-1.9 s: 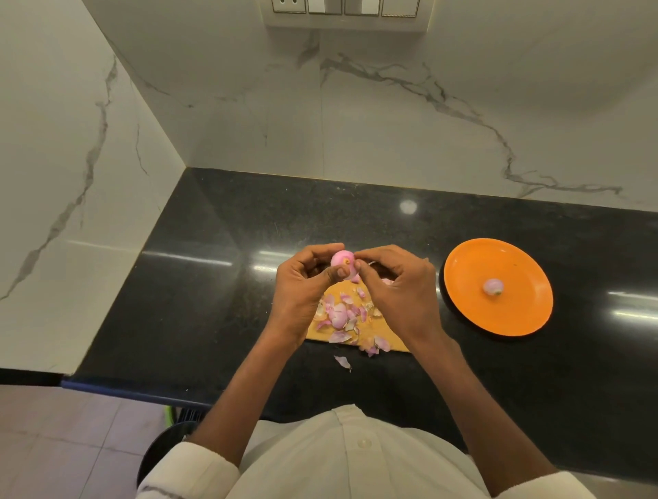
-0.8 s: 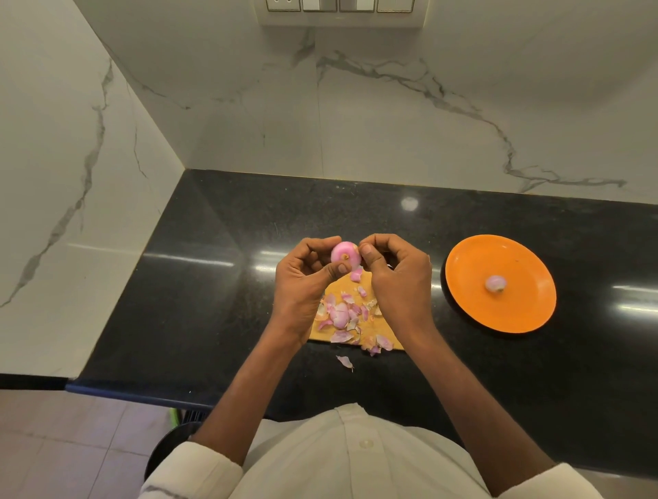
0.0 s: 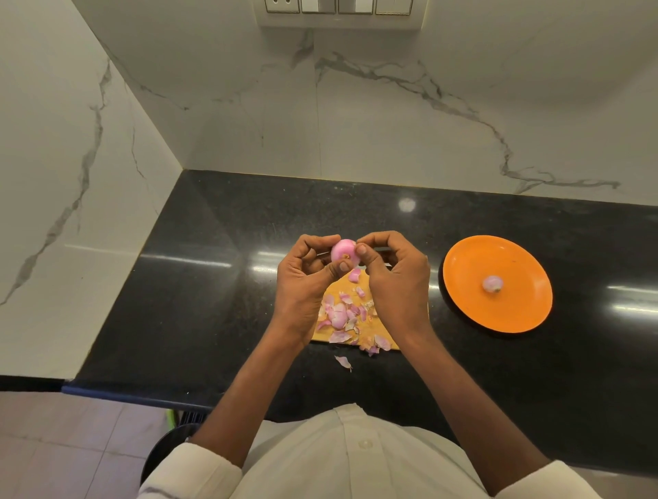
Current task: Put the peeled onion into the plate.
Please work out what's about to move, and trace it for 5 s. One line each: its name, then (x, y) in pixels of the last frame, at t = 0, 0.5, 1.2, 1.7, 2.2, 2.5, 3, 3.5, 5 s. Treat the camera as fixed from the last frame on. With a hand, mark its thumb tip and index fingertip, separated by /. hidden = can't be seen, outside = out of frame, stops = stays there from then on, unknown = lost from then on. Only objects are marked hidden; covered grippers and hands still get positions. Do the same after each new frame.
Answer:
small pink onion: (345, 253) (343, 255) (344, 259) (343, 266) (341, 265) (344, 260) stops
left hand: (348, 265)/(338, 246) (340, 263)/(340, 244) (340, 267)/(343, 249) (344, 276)/(340, 253) (347, 279)/(343, 251) (345, 275)/(341, 248) (342, 269)/(340, 246) (339, 269)/(344, 246) (344, 269)/(344, 246)
right hand: (362, 247)/(361, 242) (362, 248)/(359, 244) (369, 266)/(363, 264) (367, 263)/(361, 251) (352, 263)/(360, 263) (350, 260)/(351, 247) (354, 258)/(357, 252) (344, 268)/(354, 264) (348, 265)/(358, 251)

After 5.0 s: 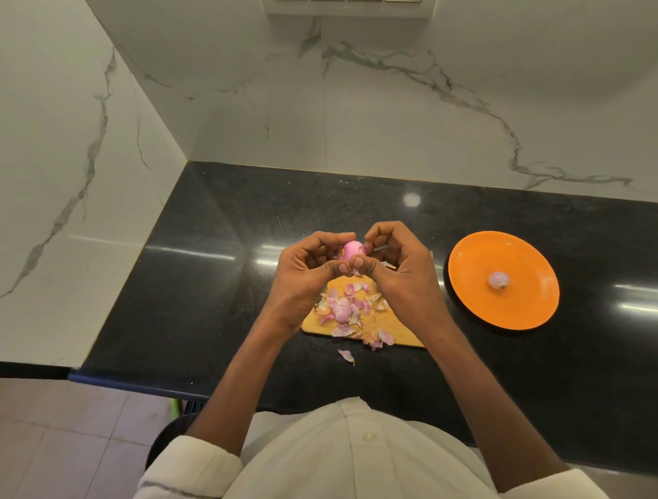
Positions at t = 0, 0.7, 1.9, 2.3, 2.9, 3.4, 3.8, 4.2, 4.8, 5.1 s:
small pink onion: (354, 252) (348, 254) (345, 265) (345, 265) (341, 262) (336, 256) (340, 254) (332, 250) stops
left hand: (350, 262)/(350, 239) (354, 268)/(346, 241) (357, 282)/(342, 252) (352, 281)/(344, 254) (345, 268)/(342, 248) (328, 260)/(334, 243) (340, 261)/(339, 242) (325, 255)/(328, 238) (336, 258)/(335, 237) (326, 251)/(329, 234)
right hand: (353, 259)/(363, 245) (368, 248)/(364, 244) (358, 259)/(354, 247) (353, 261)/(350, 248) (350, 263)/(356, 258) (353, 253)/(349, 248) (346, 257)/(356, 258) (351, 247)/(349, 242) (349, 250)/(355, 253) (360, 242)/(354, 244)

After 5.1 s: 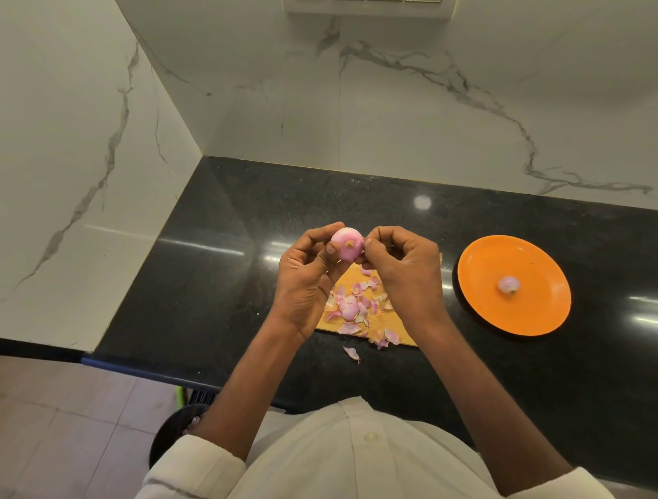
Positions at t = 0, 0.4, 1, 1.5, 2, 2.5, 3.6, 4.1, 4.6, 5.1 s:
left hand: (336, 247)/(340, 231) (344, 247)/(341, 234) (359, 250)/(344, 237) (340, 238)/(337, 225) (345, 245)/(343, 231) (334, 244)/(345, 234) (333, 239)/(350, 236) (337, 240)/(353, 236) (346, 250)/(351, 240) (345, 243)/(347, 235)
right hand: (370, 240)/(364, 242) (360, 239)/(364, 231) (360, 239)/(368, 237) (370, 225)/(370, 215) (368, 236)/(368, 226) (380, 243)/(367, 236) (360, 248)/(362, 237) (368, 243)/(370, 239) (370, 247)/(368, 238) (369, 241)/(366, 230)

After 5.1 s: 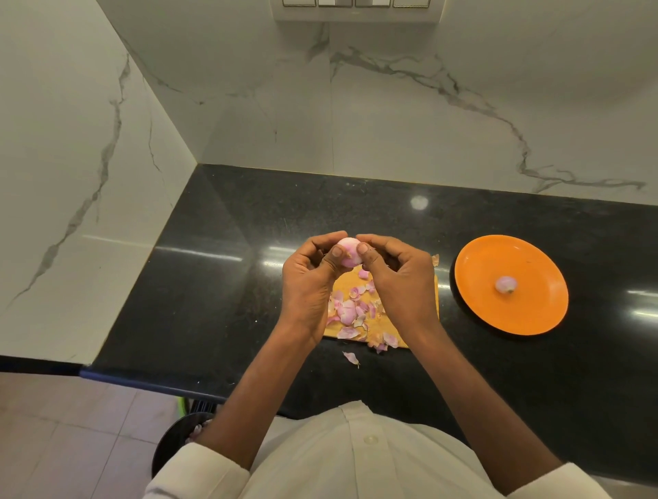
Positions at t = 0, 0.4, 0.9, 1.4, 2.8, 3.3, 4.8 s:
left hand: (340, 249)/(342, 240) (340, 255)/(343, 247) (345, 256)/(342, 245) (345, 253)/(345, 245) (353, 255)/(354, 247) (348, 246)/(349, 235) (347, 251)/(350, 238)
right hand: (364, 247)/(361, 236) (356, 252)/(361, 250) (355, 256)/(359, 245) (371, 253)/(365, 245) (358, 254)/(366, 256) (383, 242)/(374, 233) (364, 247)/(365, 240)

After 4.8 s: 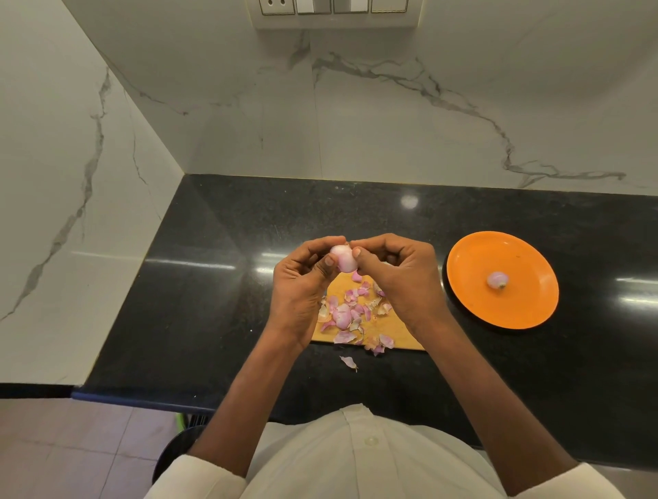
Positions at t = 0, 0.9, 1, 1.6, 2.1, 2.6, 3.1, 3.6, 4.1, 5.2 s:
left hand: (338, 256)/(340, 243) (338, 263)/(338, 247) (341, 267)/(337, 251) (345, 270)/(336, 256) (337, 267)/(332, 253) (329, 263)/(338, 254) (335, 265)/(343, 258) (336, 266)/(344, 260) (337, 261)/(339, 255) (335, 259)/(334, 255)
right hand: (355, 252)/(355, 245) (358, 254)/(356, 237) (360, 255)/(357, 239) (355, 257)/(356, 244) (358, 256)/(355, 246) (344, 273)/(354, 259) (340, 278)/(354, 256) (348, 273)/(358, 264) (346, 271)/(356, 254) (349, 265)/(352, 250)

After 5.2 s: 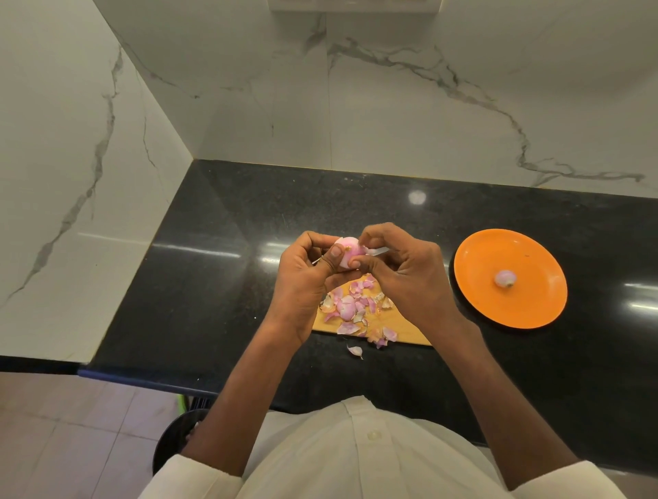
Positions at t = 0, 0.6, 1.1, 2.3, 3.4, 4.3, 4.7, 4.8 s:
small pink onion: (349, 252) (353, 245) (355, 247) (345, 239) (351, 248) stops
left hand: (344, 249)/(342, 244) (357, 262)/(347, 237) (360, 261)/(350, 238) (342, 244)/(338, 231) (344, 251)/(343, 239) (346, 246)/(342, 237) stops
right hand: (358, 255)/(362, 240) (364, 243)/(365, 228) (372, 241)/(365, 224) (369, 244)/(365, 227) (374, 252)/(365, 248) (371, 244)/(369, 228) (374, 243)/(369, 228) (380, 244)/(373, 227)

